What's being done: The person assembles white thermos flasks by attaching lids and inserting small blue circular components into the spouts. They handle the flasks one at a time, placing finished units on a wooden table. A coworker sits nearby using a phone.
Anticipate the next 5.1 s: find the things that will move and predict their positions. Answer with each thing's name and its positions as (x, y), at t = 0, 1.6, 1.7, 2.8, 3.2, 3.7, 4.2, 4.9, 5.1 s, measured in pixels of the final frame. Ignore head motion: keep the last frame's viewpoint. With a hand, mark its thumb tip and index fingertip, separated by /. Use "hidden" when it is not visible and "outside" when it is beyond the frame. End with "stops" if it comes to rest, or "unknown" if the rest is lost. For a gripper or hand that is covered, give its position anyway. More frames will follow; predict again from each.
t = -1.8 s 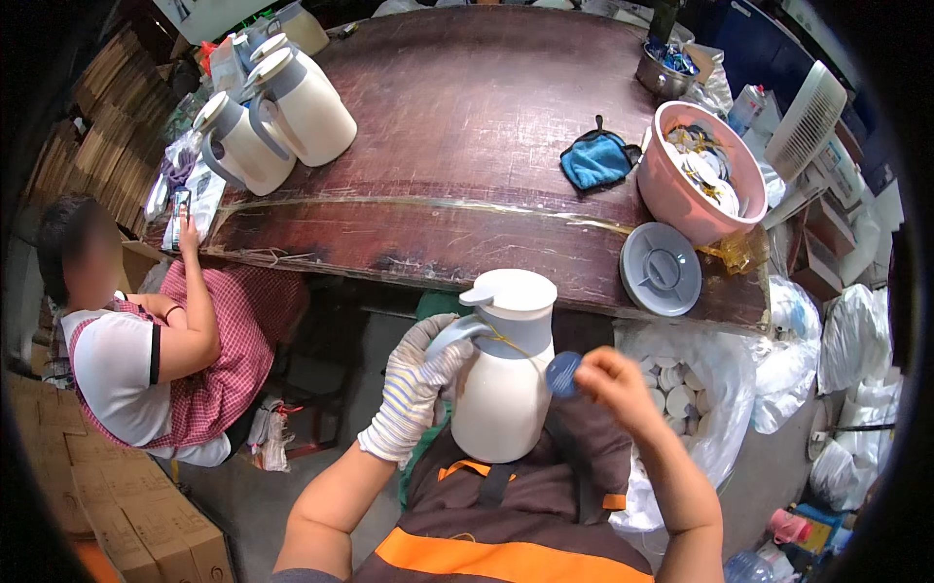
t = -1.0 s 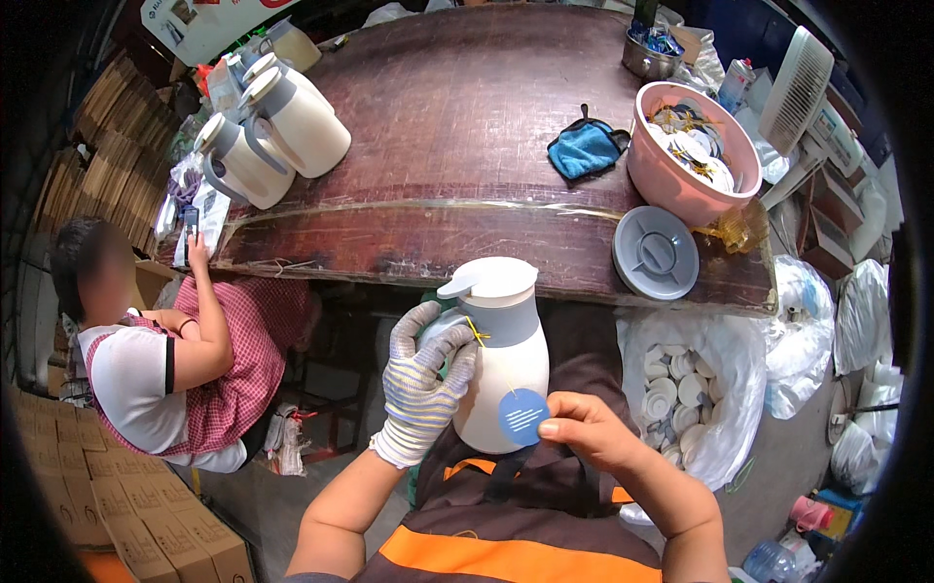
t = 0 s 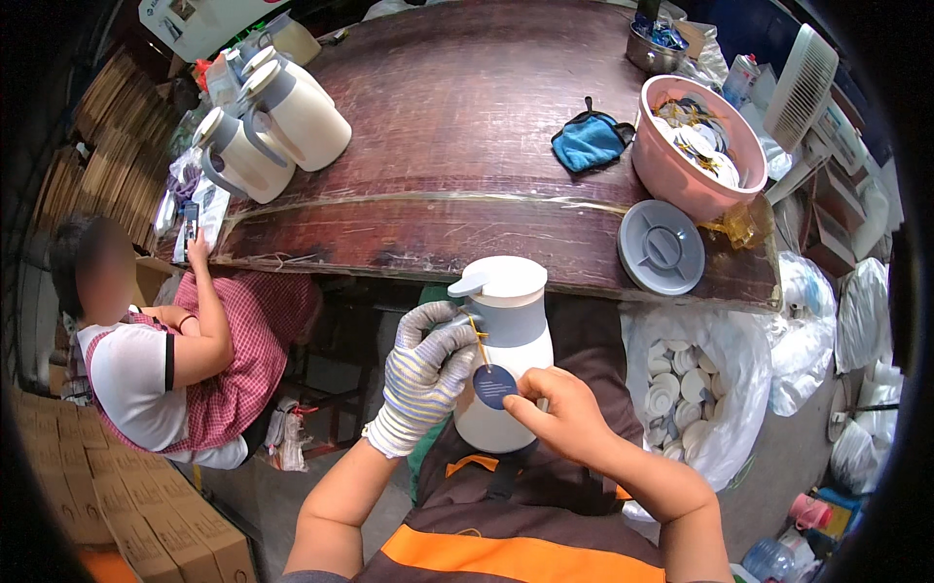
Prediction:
white thermos flask with grey handle: (506, 356) (499, 362) (499, 362) (475, 380) (319, 194) (317, 159) (321, 151) (301, 136) (301, 136)
round blue tag with gold string: (495, 386) (540, 409) (536, 410) (436, 386) (337, 228) (294, 144) (259, 152) stops
left hand: (468, 352)/(468, 334) (450, 335)/(431, 321) (450, 336)/(432, 324) (421, 350)/(409, 321) (244, 201)/(231, 191) (317, 197)/(299, 201) (367, 210)/(355, 200) (356, 194)/(348, 192) (379, 202)/(371, 198)
right hand: (510, 404)/(525, 401) (567, 417)/(578, 411) (564, 420)/(575, 414) (580, 404)/(584, 398) (577, 393)/(576, 388) (577, 388)/(578, 385) (570, 376)/(572, 373) (573, 353)/(575, 360) (568, 351)/(570, 360)

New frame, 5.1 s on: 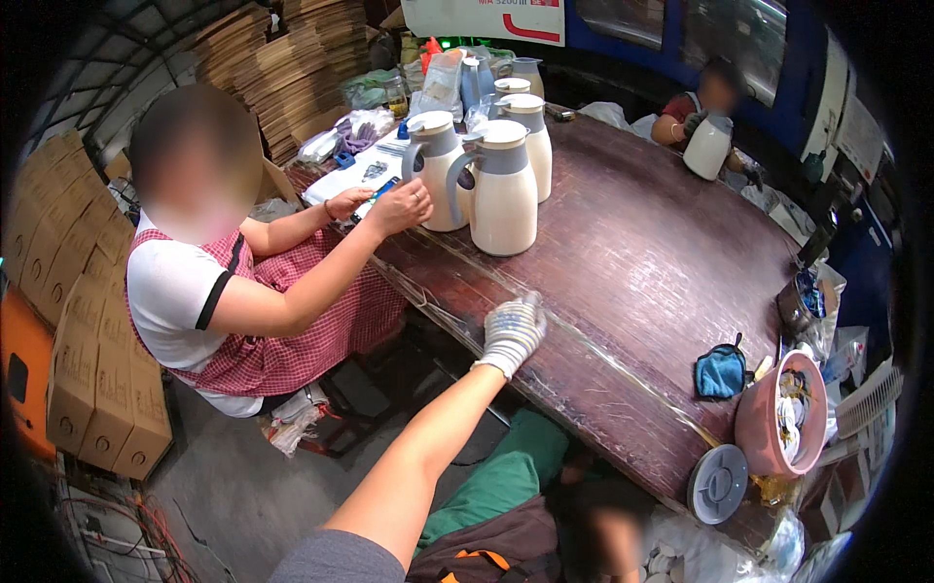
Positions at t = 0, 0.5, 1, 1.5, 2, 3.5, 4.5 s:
white thermos flask with grey handle: (708, 147) (708, 147) (708, 147) (672, 220) (671, 248) (636, 577) outside
left hand: (538, 311)/(533, 300) (548, 320)/(543, 314) (553, 324)/(547, 318) (553, 328)/(549, 323) (553, 324)/(547, 320) (617, 516)/(613, 502) (605, 567)/(614, 535)
right hand: (595, 515)/(590, 522) (599, 515)/(592, 521) (688, 375)/(694, 356) (706, 224)/(720, 185) (717, 261)/(734, 265) outside (676, 538)/(679, 518)

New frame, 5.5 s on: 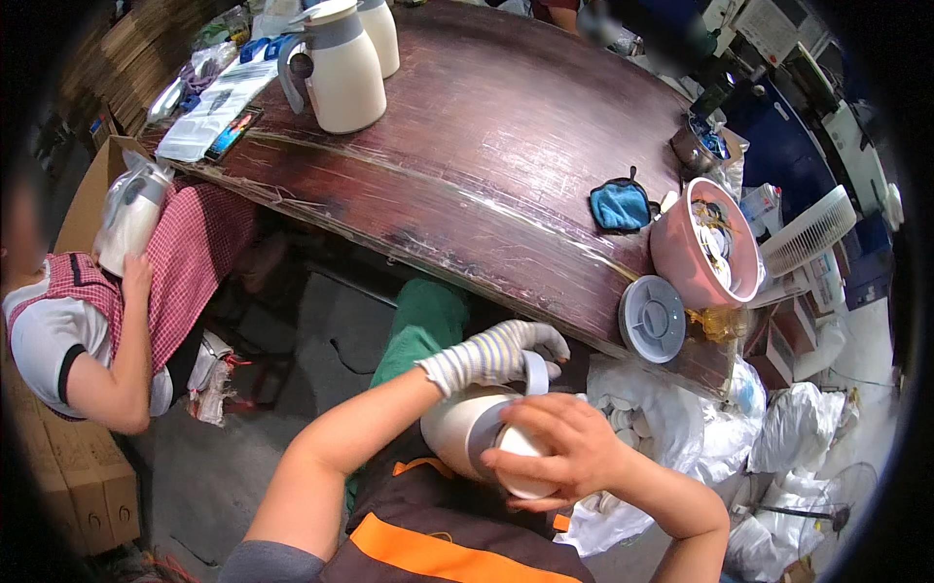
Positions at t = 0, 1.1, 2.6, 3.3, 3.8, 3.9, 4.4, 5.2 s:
white thermos flask with grey handle: (474, 431) (515, 427) (535, 363) (525, 364) (540, 373) (536, 371) (529, 379) (510, 390)
white flask lid with grey lever: (525, 455) (615, 395) (573, 288) (553, 288) (569, 288) (568, 288) (573, 307) (544, 323)
round blue tag with gold string: hidden hidden (616, 346) (501, 327) (552, 342) (552, 340) (615, 355) (579, 416)
left hand: (551, 375)/(559, 361) (514, 435)/(534, 417) (507, 350)/(518, 350) (460, 327)/(466, 328) (499, 343)/(501, 312) (505, 337)/(509, 315) (503, 353)/(497, 331) (487, 361)/(474, 325)
right hand: (516, 489)/(495, 453) (549, 455)/(557, 365) (611, 343)/(603, 337) (590, 374)/(577, 358) (522, 355)/(528, 309) (521, 351)/(523, 319) (593, 365)/(588, 357) (534, 441)/(538, 424)

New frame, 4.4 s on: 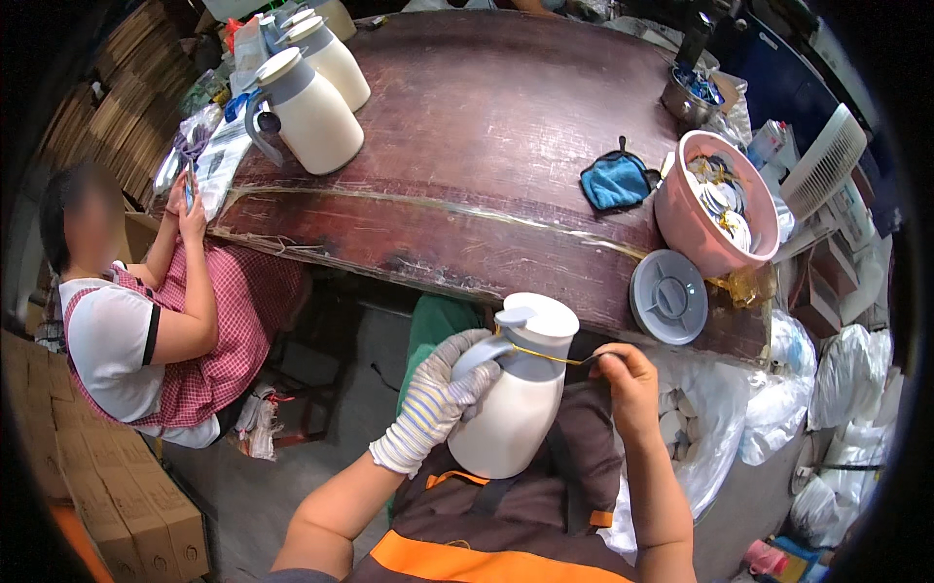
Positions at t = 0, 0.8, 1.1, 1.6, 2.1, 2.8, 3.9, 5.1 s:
white thermos flask with grey handle: (509, 394) (497, 405) (495, 405) (499, 400) (373, 233) (358, 142) (326, 121) (326, 121)
white flask lid with grey lever: (539, 315) (528, 344) (514, 345) (515, 337) (323, 161) (315, 83) (290, 68) (290, 68)
round blue tag with gold string: (595, 359) (558, 439) (547, 450) (459, 370) (292, 255) (315, 148) (286, 120) (286, 120)
left hand: (495, 366)/(492, 343) (482, 375)/(469, 341) (478, 369)/(464, 338) (474, 355)/(469, 349) (307, 269)/(290, 236) (411, 236)/(398, 208) (382, 202)/(376, 191) (380, 203)/(374, 192)
right hand: (602, 361)/(597, 353) (545, 449)/(543, 432) (547, 454)/(546, 438) (549, 435)/(556, 408) (556, 424)/(557, 405) (557, 414)/(555, 408) (559, 377)/(557, 397) (556, 377)/(553, 396)

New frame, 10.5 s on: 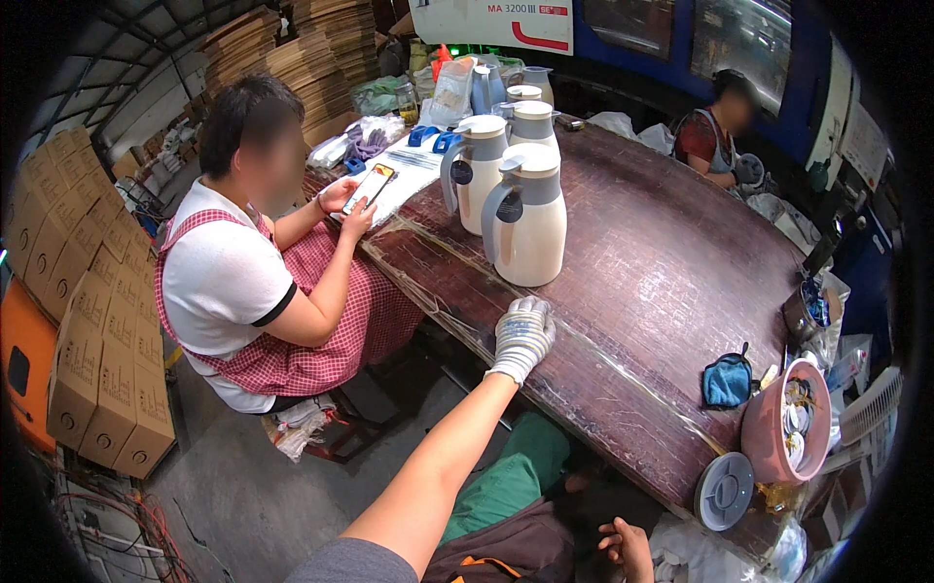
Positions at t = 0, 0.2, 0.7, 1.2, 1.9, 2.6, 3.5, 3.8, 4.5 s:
white thermos flask without lid: hidden hidden (740, 186) (740, 186) (740, 186) (754, 270) (711, 278) (508, 525) outside
left hand: (549, 317)/(546, 308) (550, 318)/(546, 310) (549, 319)/(545, 308) (549, 317)/(545, 308) (549, 317)/(546, 309) (552, 337)/(552, 324) (552, 336)/(551, 327) (589, 359)/(592, 353) (604, 523)/(613, 509)
right hand: (619, 518)/(603, 532) (620, 518)/(603, 533) (620, 518)/(603, 532) (621, 518)/(603, 532) (618, 520)/(602, 532) (787, 297)/(803, 274) (757, 288)/(773, 285) (721, 499)/(756, 451) outside/(658, 582)

